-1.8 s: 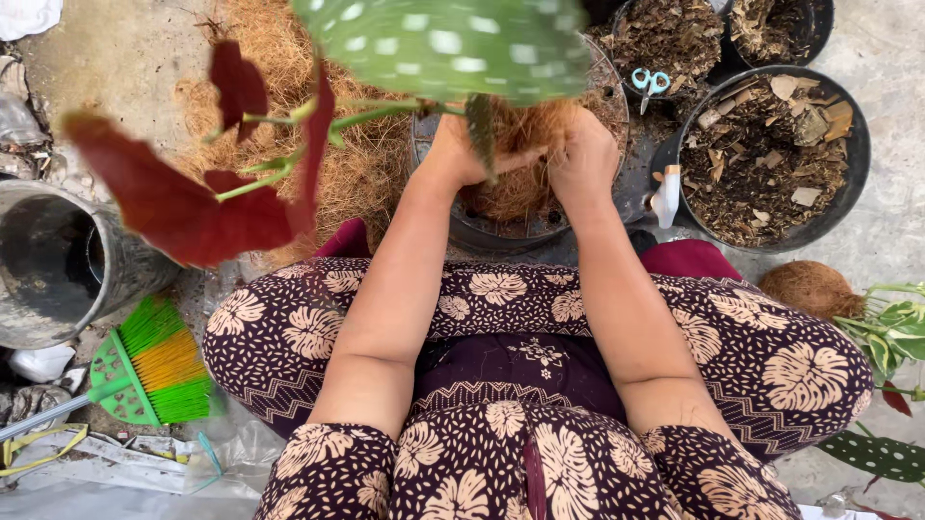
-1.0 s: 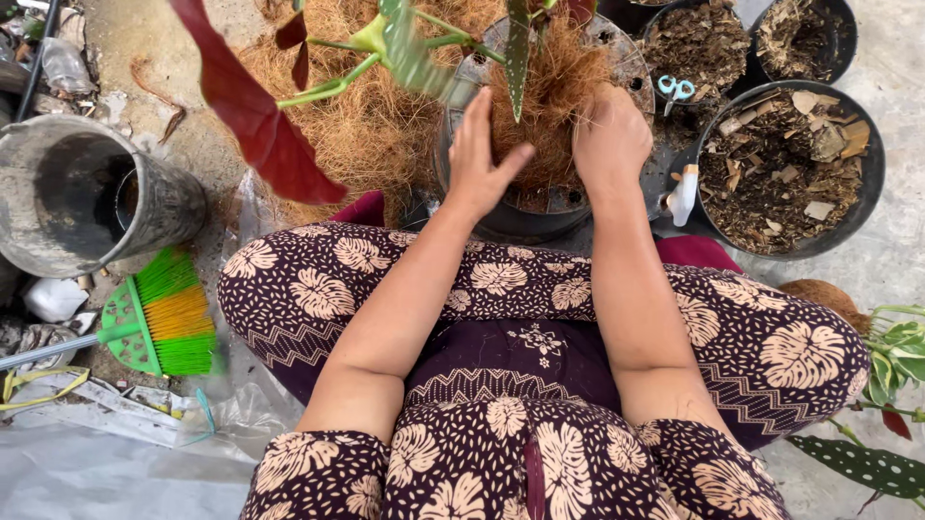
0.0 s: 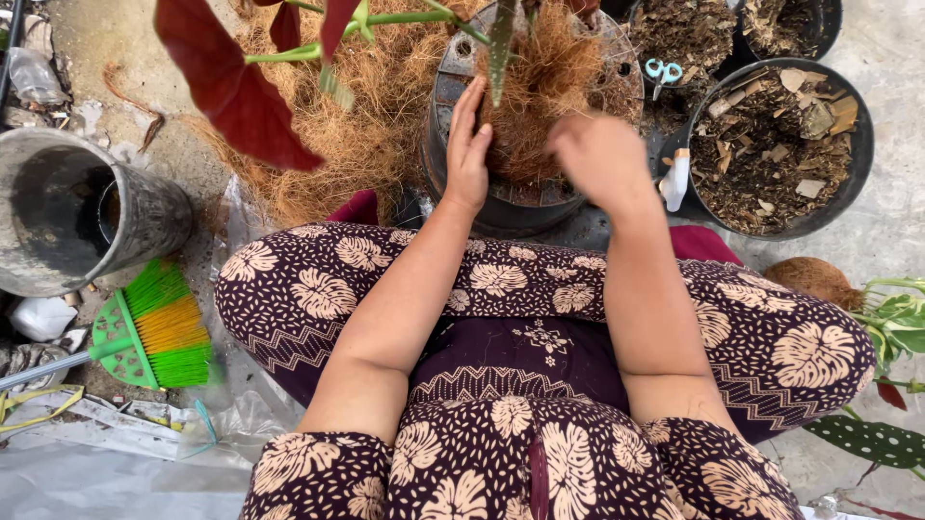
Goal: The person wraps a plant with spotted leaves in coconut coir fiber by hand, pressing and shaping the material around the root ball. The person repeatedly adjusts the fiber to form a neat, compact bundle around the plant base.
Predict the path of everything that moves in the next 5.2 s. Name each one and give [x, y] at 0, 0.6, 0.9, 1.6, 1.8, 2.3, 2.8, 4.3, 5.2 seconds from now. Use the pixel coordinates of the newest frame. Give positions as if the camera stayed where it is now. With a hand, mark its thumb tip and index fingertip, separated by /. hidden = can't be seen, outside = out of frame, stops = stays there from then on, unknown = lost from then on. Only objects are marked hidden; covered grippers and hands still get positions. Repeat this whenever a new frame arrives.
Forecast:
spotted-leaf begonia with coir-wrapped root ball: [532, 116] [530, 120] [544, 116] [543, 128] [549, 132] [545, 131] [563, 129] [574, 119] [571, 113]
left hand: [487, 126]/[481, 82] [464, 148]/[447, 75] [483, 114]/[488, 78] [457, 82]/[499, 73] [475, 84]/[509, 71] [462, 68]/[511, 58] [498, 80]/[528, 67] [518, 87]/[534, 55] [508, 91]/[515, 62]
right hand: [561, 137]/[559, 147] [587, 67]/[571, 51] [623, 57]/[595, 49] [630, 78]/[602, 65] [632, 86]/[597, 77] [614, 91]/[572, 79] [628, 81]/[600, 69] [628, 81]/[591, 70] [655, 76]/[620, 64]

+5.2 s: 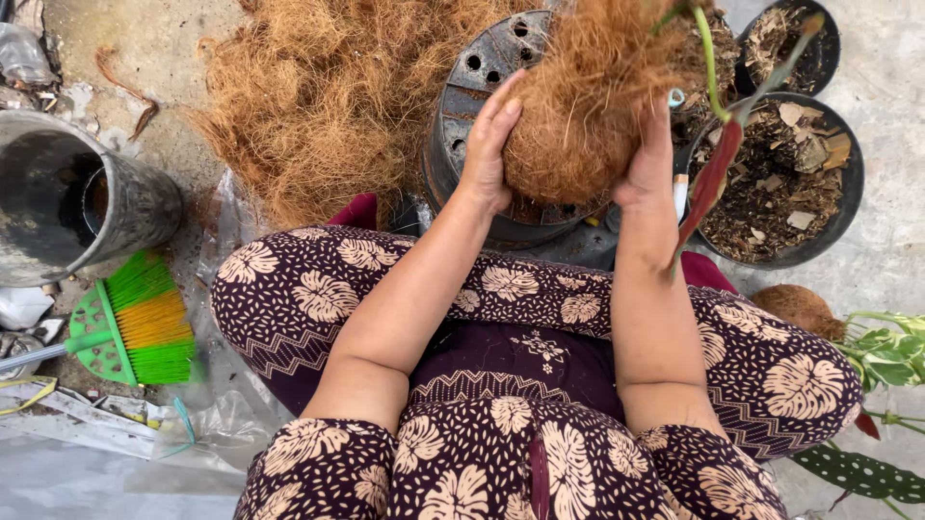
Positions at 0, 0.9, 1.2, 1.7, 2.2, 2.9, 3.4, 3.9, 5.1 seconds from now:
spotted-leaf begonia with coir-wrapped root ball: [574, 130] [569, 129] [576, 144] [589, 103] [568, 130] [549, 121] [539, 123] [549, 113] [539, 114]
left hand: [514, 104]/[522, 75] [496, 99]/[524, 79] [497, 123]/[522, 102] [536, 85]/[539, 59] [507, 100]/[504, 93] [506, 91]/[499, 82] [495, 91]/[497, 74] [511, 95]/[511, 73] [476, 113]/[472, 82]
right hand: [658, 99]/[624, 83] [658, 103]/[633, 90] [653, 117]/[619, 97] [656, 94]/[637, 71] [637, 103]/[631, 92] [603, 99]/[610, 85] [558, 118]/[608, 80] [510, 141]/[594, 82] [608, 90]/[602, 62]

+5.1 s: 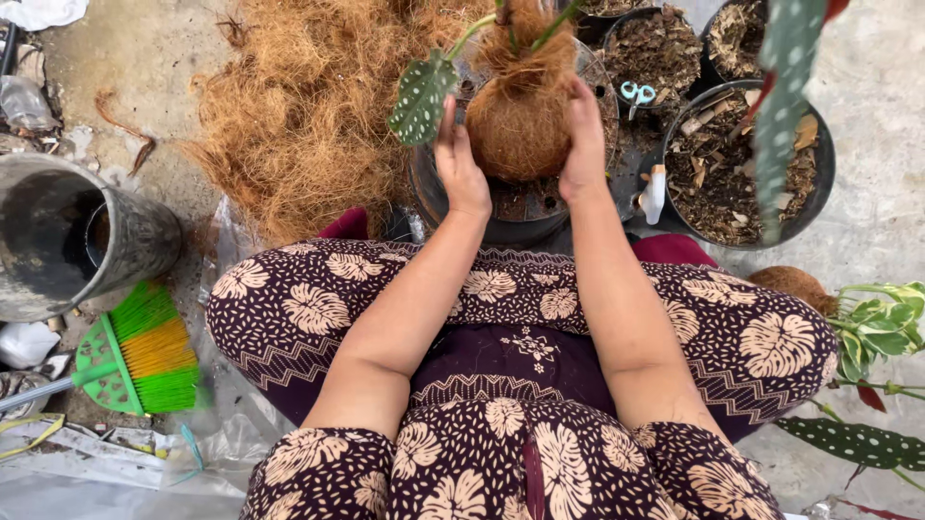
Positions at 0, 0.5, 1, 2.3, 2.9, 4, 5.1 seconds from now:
spotted-leaf begonia with coir-wrapped root ball: [519, 121] [549, 108] [547, 121] [549, 123] [540, 131] stops
left hand: [458, 125]/[453, 97] [506, 77]/[519, 91] [520, 68]/[538, 49] [498, 51]/[524, 79] [495, 76]/[512, 84] [493, 119]/[494, 105] [476, 102]/[509, 83]
right hand: [581, 93]/[573, 68] [602, 75]/[613, 52] [604, 60]/[591, 53] [608, 76]/[602, 64] [579, 109]/[602, 78] [611, 93]/[594, 70] [659, 81]/[614, 72]

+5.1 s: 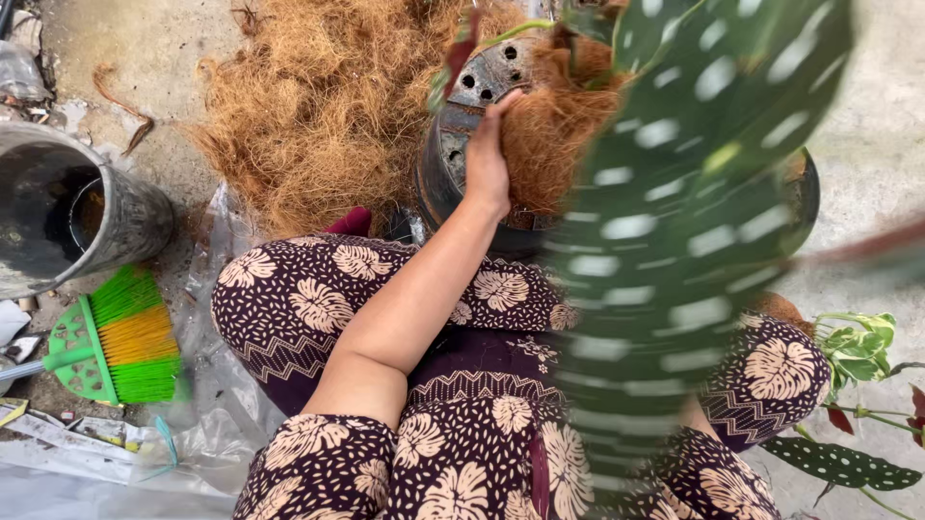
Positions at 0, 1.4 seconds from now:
right hand: [662, 108]/[619, 96] [613, 122]/[583, 106]

